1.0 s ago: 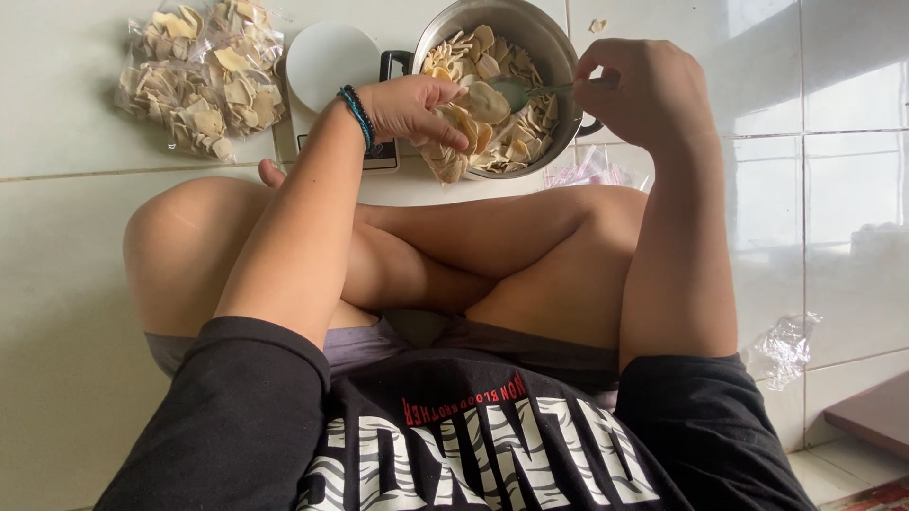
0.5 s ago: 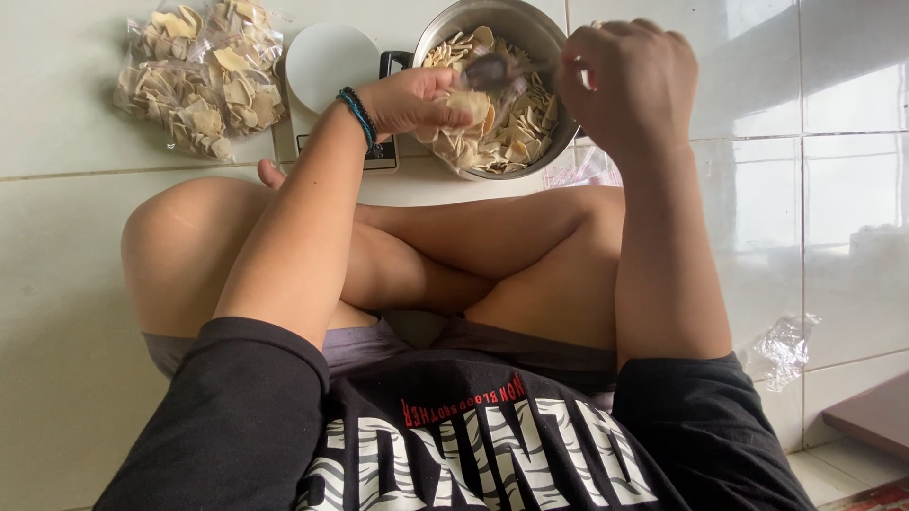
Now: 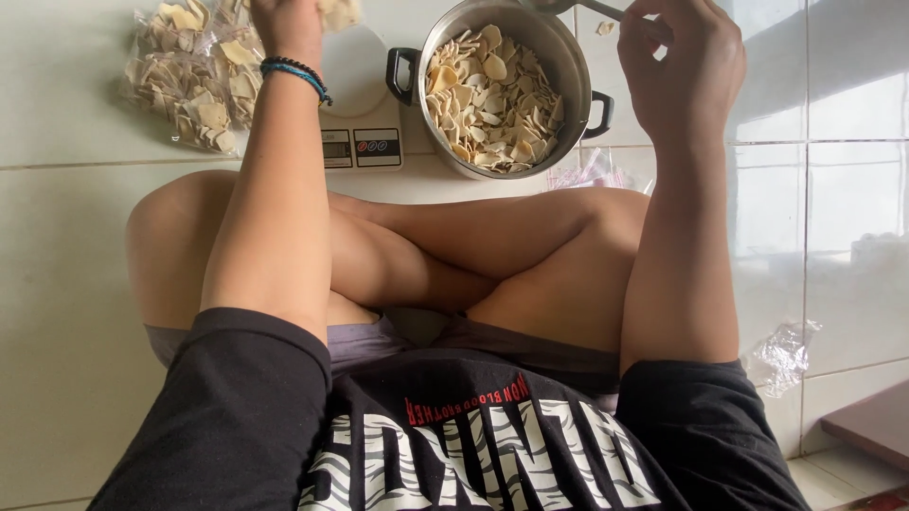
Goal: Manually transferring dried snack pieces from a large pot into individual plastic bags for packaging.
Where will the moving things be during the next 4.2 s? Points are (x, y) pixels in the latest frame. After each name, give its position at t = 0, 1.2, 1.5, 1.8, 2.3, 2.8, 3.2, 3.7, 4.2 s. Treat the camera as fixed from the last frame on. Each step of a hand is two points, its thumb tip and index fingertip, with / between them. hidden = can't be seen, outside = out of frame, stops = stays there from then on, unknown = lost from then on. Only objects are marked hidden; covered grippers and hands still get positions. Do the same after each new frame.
metal spoon: (579, 3) (557, 18) (553, 20) (560, 22) (560, 25) (554, 36) (560, 39) (553, 56) (516, 124)
small clear plastic bag of dried snacks: hidden (340, 61) (340, 61) (340, 61) (336, 39) (149, 37) (150, 119) stops
right hand: (640, 28)/(631, 25) (621, 36)/(614, 40) (617, 40)/(613, 41) (622, 48)/(614, 48) (624, 47)/(615, 48) (614, 57)/(607, 60) (615, 63)/(609, 65) (606, 74)/(601, 70) (553, 134)/(545, 132)

